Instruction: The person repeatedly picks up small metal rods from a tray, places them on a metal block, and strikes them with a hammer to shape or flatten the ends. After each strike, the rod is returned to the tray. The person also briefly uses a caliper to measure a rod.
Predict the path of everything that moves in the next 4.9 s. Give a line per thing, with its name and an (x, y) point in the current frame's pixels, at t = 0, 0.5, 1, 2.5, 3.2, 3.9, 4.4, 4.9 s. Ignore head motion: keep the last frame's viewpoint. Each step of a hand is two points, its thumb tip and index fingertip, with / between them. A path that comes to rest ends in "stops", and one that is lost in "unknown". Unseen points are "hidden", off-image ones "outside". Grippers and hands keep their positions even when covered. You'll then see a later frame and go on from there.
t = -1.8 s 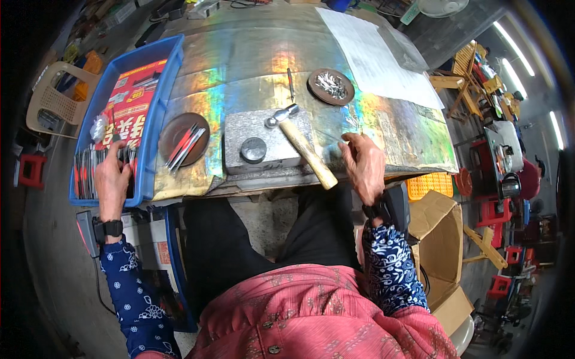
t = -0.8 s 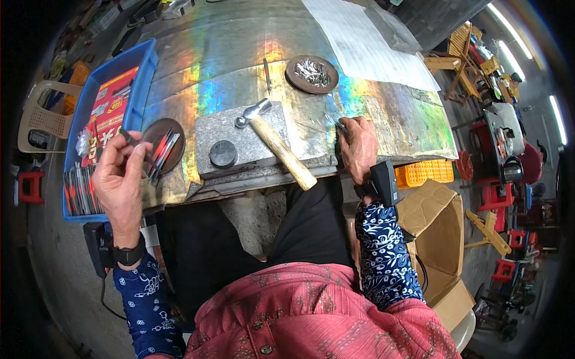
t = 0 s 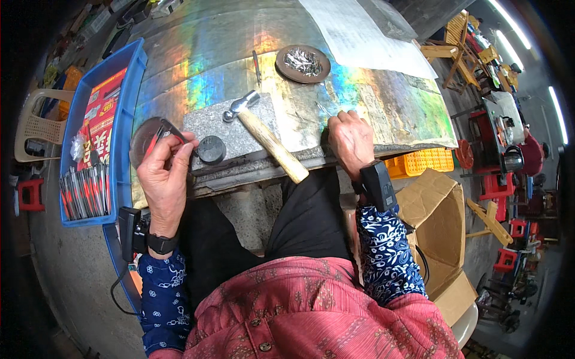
red and black metal rod: (180, 136) (177, 139) (174, 144) (193, 172) (194, 171) (175, 149) (187, 126) (210, 133)
left hand: (189, 145)/(191, 139) (189, 149)/(189, 143) (183, 152)/(183, 144) (200, 177)/(207, 165) (207, 178)/(211, 164) (186, 151)/(192, 143) (203, 134)/(203, 131) (212, 142)/(208, 137)
right hand: (332, 133)/(334, 130) (329, 127)/(333, 126) (338, 124)/(341, 121) (248, 197)/(244, 184) (249, 194)/(249, 186) (248, 170)/(252, 163) (283, 162)/(287, 135) (292, 153)/(289, 128)

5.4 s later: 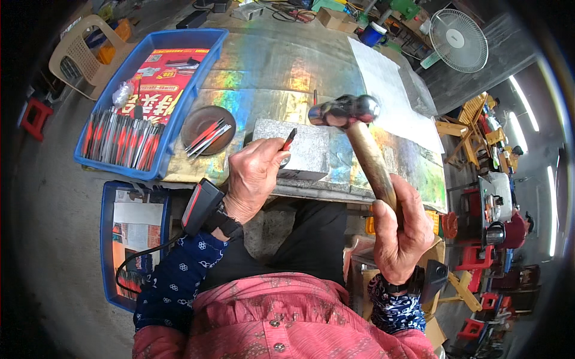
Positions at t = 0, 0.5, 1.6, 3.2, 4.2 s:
ball-peen hammer with wooden handle: (368, 157) (339, 146) (343, 157) (311, 156) (331, 163)
red and black metal rod: (287, 144) (289, 141) (250, 117) hidden hidden
left hand: (286, 151)/(282, 143) (286, 151)/(283, 143) (260, 124)/(264, 123) (148, 134)/(149, 126) (134, 119)/(134, 111)
right hand: (370, 201)/(379, 176) (359, 193)/(363, 168) (355, 182)/(362, 166) (328, 188)/(336, 162) (359, 177)/(361, 171)

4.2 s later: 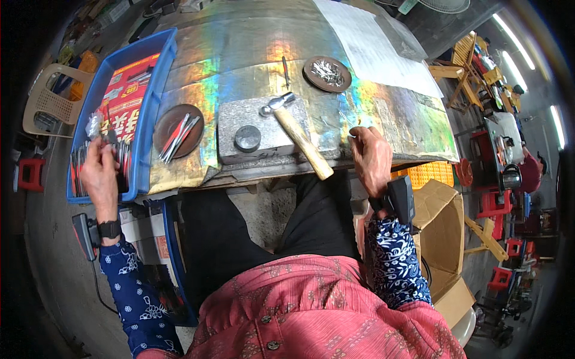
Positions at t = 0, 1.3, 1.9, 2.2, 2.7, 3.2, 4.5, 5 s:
red and black metal rod: hidden (219, 122) (228, 128) (211, 127) (230, 144) (228, 148) (219, 112) (227, 114)
left hand: (108, 146)/(106, 137) (225, 127)/(224, 118) (231, 137)/(228, 128) (221, 133)/(222, 126) (234, 150)/(243, 139) (236, 155)/(244, 143) (233, 123)/(234, 118) (239, 125)/(240, 119)
right hand: (351, 139)/(353, 132) (323, 125)/(327, 123) (338, 130)/(339, 124) (334, 135)/(332, 131) (279, 175)/(275, 163) (278, 175)/(280, 166) (308, 160)/(314, 136) (307, 159)/(313, 134)

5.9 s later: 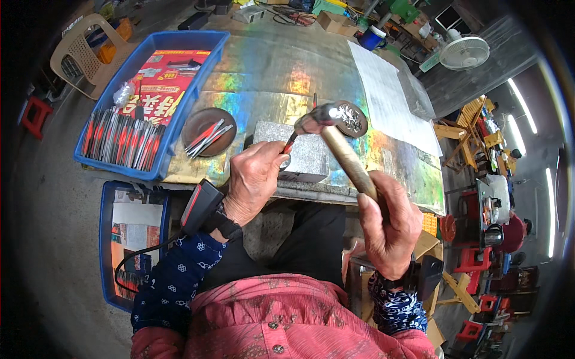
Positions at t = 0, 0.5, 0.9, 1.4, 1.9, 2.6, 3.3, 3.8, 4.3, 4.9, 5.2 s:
ball-peen hammer with wooden handle: (346, 157) (337, 154) (340, 151) (342, 157) (319, 158) (314, 156) (315, 156) (324, 163) stops
red and black metal rod: (288, 145) (288, 147) (290, 145) (267, 127) (211, 130) hidden hidden hidden hidden hidden hidden
red and black metal rod: hidden hidden hidden hidden hidden hidden hidden hidden (116, 122) (223, 133) (251, 136)
left hand: (285, 155)/(285, 146) (284, 154)/(284, 147) (284, 154)/(283, 145) (266, 140)/(267, 131) (204, 147)/(207, 144) (164, 126)/(168, 119) (136, 130)/(142, 116) (126, 134)/(124, 122) (120, 120)/(122, 116) (222, 129)/(228, 121) (256, 135)/(258, 128)
right hand: (360, 198)/(368, 174) (357, 194)/(360, 170) (357, 185)/(361, 169) (357, 181)/(361, 166) (332, 184)/(337, 162) (325, 183)/(332, 163) (320, 183)/(331, 165) (359, 177)/(360, 173) (336, 164)/(338, 160) (337, 160)/(341, 159) (346, 165)/(348, 164)

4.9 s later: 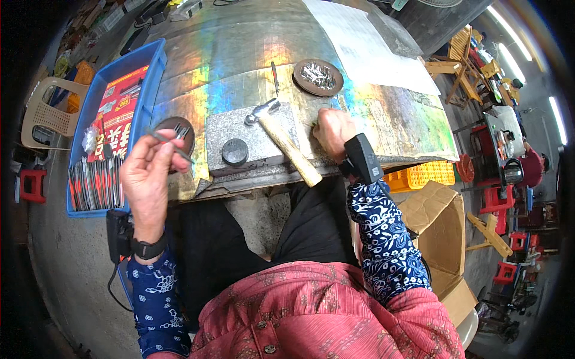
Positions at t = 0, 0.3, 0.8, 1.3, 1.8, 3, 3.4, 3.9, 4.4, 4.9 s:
ball-peen hammer with wooden handle: (285, 144) (285, 144) (285, 144) (285, 144) (285, 144) (274, 137) (280, 135) (281, 135) (296, 137) (295, 122)
red and black metal rod: (171, 146) (200, 138) (211, 134) (210, 152) (215, 166) (192, 138) (209, 129) (226, 134) (240, 136) (241, 135)
left hand: (168, 144)/(172, 132) (205, 135)/(205, 127) (217, 146)/(215, 136) (219, 159)/(225, 149) (218, 171)/(228, 159) (207, 144)/(208, 136) (224, 139)/(223, 132) (233, 145)/(232, 139) (238, 146)/(237, 138) unknown
right hand: (318, 126)/(323, 124) (328, 130)/(331, 127) (325, 136)/(324, 128) (288, 175)/(285, 169) (268, 185)/(267, 183) (294, 165)/(297, 152) (299, 166)/(301, 141) (300, 162)/(303, 138) (332, 177)/(336, 148) (337, 185)/(338, 142)

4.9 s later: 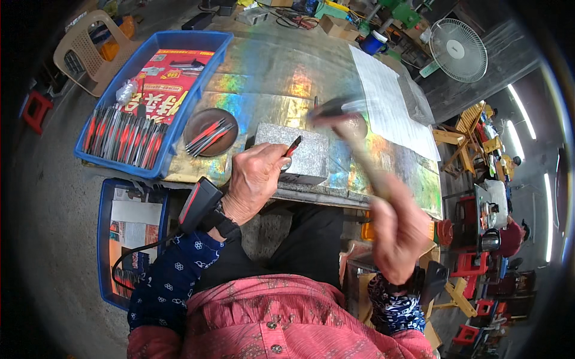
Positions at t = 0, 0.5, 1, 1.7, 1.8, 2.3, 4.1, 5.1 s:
ball-peen hammer with wooden handle: (361, 153) (410, 150) (340, 157) (314, 156) (314, 156) (316, 156) (309, 166) (309, 166)
red and black metal rod: (289, 148) (291, 148) (268, 128) (211, 129) (211, 129) hidden hidden hidden
red and black metal rod: hidden hidden hidden hidden hidden hidden (135, 121) (259, 131)
right hand: (372, 202)/(381, 174) (396, 194)/(394, 175) (355, 190)/(361, 174) (321, 190)/(328, 163) (320, 190)/(328, 164) (320, 189)/(330, 163) (356, 182)/(357, 180) (358, 179)/(358, 174)

